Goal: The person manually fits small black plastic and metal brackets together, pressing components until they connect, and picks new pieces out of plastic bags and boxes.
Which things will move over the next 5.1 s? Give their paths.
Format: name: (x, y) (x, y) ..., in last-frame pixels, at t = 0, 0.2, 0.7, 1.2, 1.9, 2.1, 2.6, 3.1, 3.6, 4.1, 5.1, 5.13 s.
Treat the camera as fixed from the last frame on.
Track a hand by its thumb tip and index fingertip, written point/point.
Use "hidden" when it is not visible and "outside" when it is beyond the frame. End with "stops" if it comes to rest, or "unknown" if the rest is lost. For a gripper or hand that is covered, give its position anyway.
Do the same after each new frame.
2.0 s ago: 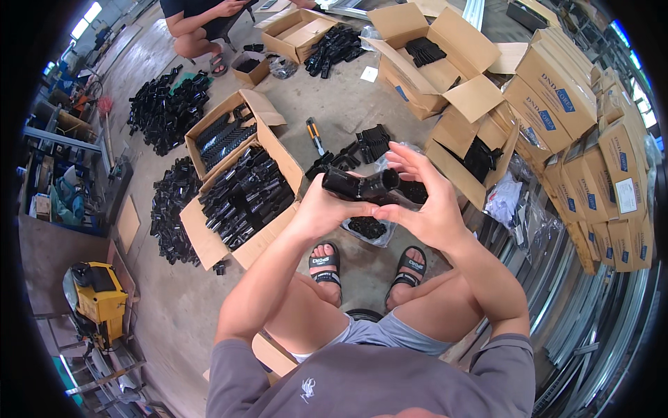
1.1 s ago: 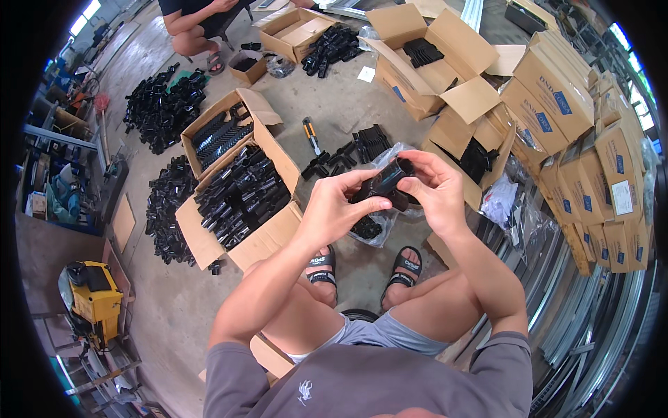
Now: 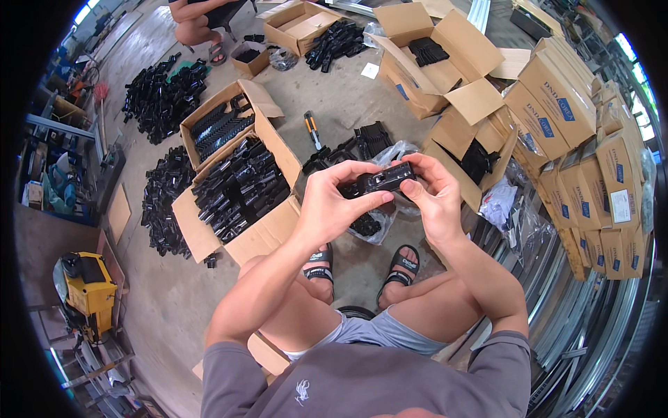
black T-shaped pipe bracket: (378, 181) (374, 183) (338, 184) (325, 182) (336, 180) (343, 184) (344, 194) (342, 199) (348, 198) (352, 180) (346, 182) (346, 181)
small black bolt: hidden hidden hidden hidden (421, 166) (384, 161) (352, 186) hidden hidden hidden hidden hidden
left hand: (386, 198)/(379, 171) (383, 200)/(375, 172) (337, 199)/(331, 171) (326, 197)/(319, 168) (333, 195)/(327, 168) (341, 199)/(334, 172) (357, 203)/(349, 178) (356, 208)/(346, 183) (357, 206)/(349, 181) (352, 197)/(348, 170) stops
right hand: (403, 182)/(405, 159) (400, 186)/(404, 159) (398, 193)/(399, 193) (408, 196)/(413, 192) (420, 168)/(423, 164) (394, 163)/(396, 150) (366, 193)/(363, 187) (363, 198)/(361, 194) (368, 198)/(366, 192) (378, 181)/(377, 157) stops

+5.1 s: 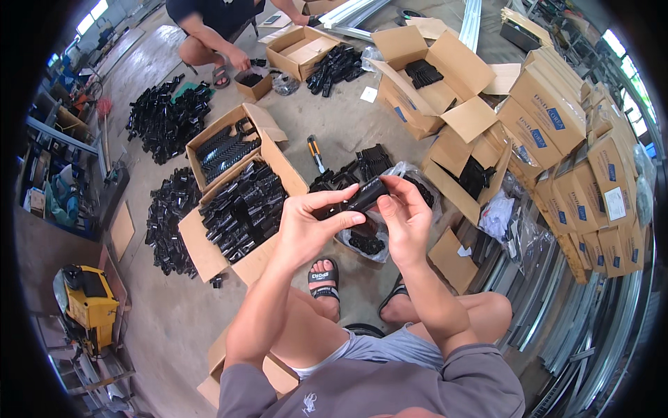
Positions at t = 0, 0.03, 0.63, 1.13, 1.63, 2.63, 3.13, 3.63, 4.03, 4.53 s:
black T-shaped pipe bracket: (355, 201) (355, 200) (358, 196) (363, 198) (354, 195) (331, 188) (338, 184) (318, 191) (338, 195) (340, 192)
small black nut: hidden hidden hidden hidden hidden hidden hidden (376, 199) (350, 196) (350, 195)
left hand: (358, 217)/(355, 189) (358, 218)/(356, 189) (357, 213)/(355, 185) (365, 217)/(362, 188) (354, 209)/(349, 184) (333, 195)/(327, 178) (340, 192)/(336, 175) (318, 191)/(317, 169) (337, 200)/(333, 176) (340, 202)/(332, 179)
right hand: (381, 198)/(385, 178) (381, 197)/(385, 177) (375, 196)/(380, 171) (384, 193)/(387, 174) (377, 187)/(374, 173) (360, 246)/(367, 240) (363, 241)/(368, 239) (381, 204)/(380, 196) (358, 200)/(360, 190) (355, 200)/(353, 190)

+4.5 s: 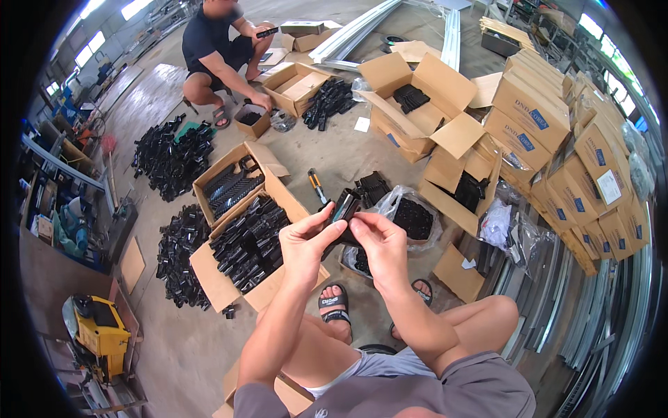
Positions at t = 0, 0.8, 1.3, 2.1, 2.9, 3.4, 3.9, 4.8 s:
black T-shaped pipe bracket: (341, 216) (342, 219) (345, 218) (350, 217) (354, 221) (352, 225) (362, 225) (374, 230)
left hand: (342, 225)/(333, 205) (344, 228)/(334, 205) (345, 229)/(336, 208) (349, 228)/(340, 209) (353, 224)/(347, 207) (348, 227)/(345, 211) (358, 232)/(356, 214) (368, 238)/(366, 222)
right hand: (355, 222)/(353, 214) (356, 224)/(355, 218) (366, 222)/(361, 216) (363, 226)/(360, 217) (372, 235)/(362, 229) (364, 237)/(361, 232) (370, 231)/(366, 229) (383, 233)/(377, 223)

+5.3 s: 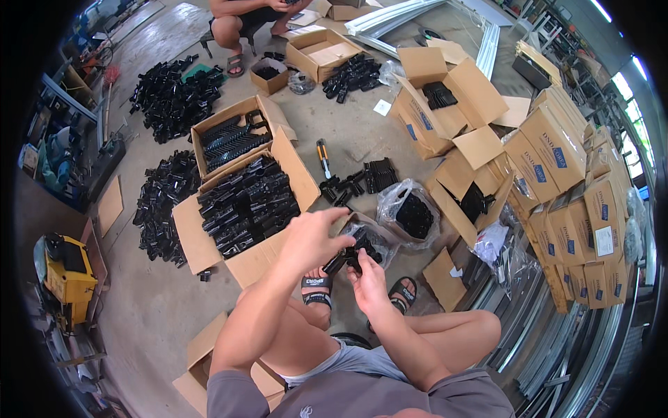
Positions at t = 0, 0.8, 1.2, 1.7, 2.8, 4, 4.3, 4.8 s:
black T-shaped pipe bracket: (350, 254) (337, 209) stops
black bracket half: hidden hidden (374, 180) (366, 180) (368, 181) (357, 202) (367, 188) hidden
left hand: (350, 243)/(342, 211) (368, 336)/(392, 307) (374, 323)/(393, 291) (373, 318)/(390, 280) (367, 315)/(379, 281) (398, 287)/(406, 254) (392, 319)/(409, 292) (387, 322)/(408, 288)
right hand: (363, 251)/(355, 253) (380, 206)/(384, 205) (367, 191)/(376, 186) (367, 186)/(372, 185) (370, 188)/(372, 190) (359, 210)/(360, 210) (367, 198)/(373, 193) (477, 200)/(478, 203)

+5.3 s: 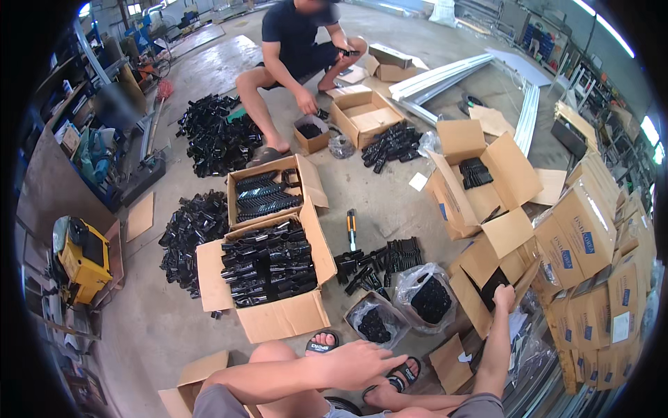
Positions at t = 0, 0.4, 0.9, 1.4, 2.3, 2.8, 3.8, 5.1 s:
black two-piece pipe bracket: (499, 284) (462, 304) (446, 302) (434, 297) (421, 304) (414, 309) (417, 311) (379, 301)
left hand: (382, 381)/(403, 354) (424, 342)/(431, 287) (440, 328)/(437, 316) (423, 301)/(416, 298) (417, 323)/(413, 312) (415, 328)/(414, 315) (417, 332)/(414, 314) (371, 314)/(375, 295)
right hand: (505, 284)/(505, 288) (476, 310)/(471, 319) (475, 295)/(454, 293) (483, 300)/(467, 301) (427, 314)/(437, 301) (424, 319)/(434, 299) (419, 324)/(423, 299) (448, 305)/(451, 297)

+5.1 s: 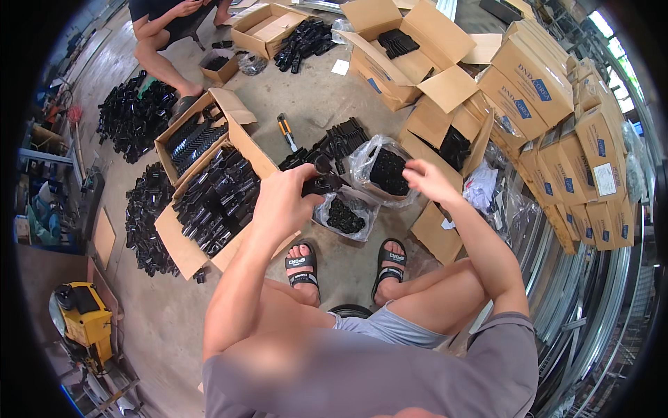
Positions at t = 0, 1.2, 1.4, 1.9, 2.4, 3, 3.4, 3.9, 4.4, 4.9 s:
black two-piece pipe bracket: (322, 182) (316, 184) (316, 180) (319, 177) (310, 177) (304, 183) (293, 167) (267, 142) (260, 140) (265, 136)
small black bolt: hidden hidden hidden (383, 166) (309, 177) (300, 180) hidden hidden hidden hidden
left hand: (319, 198)/(315, 177) (314, 204)/(307, 181) (311, 201)/(304, 178) (313, 190)/(300, 166) (307, 191)/(292, 168) (307, 193)/(293, 169) (298, 185)/(282, 162) (264, 160)/(257, 154) (259, 157)/(252, 156) (264, 151)/(257, 149)
right hand: (406, 170)/(407, 162) (398, 184)/(400, 174) (398, 185)/(400, 181) (385, 166)/(382, 162) (316, 181)/(317, 173) (310, 179)/(311, 175) (369, 170)/(367, 164) (353, 219)/(352, 214) (353, 227)/(353, 224) (332, 158)/(330, 153)

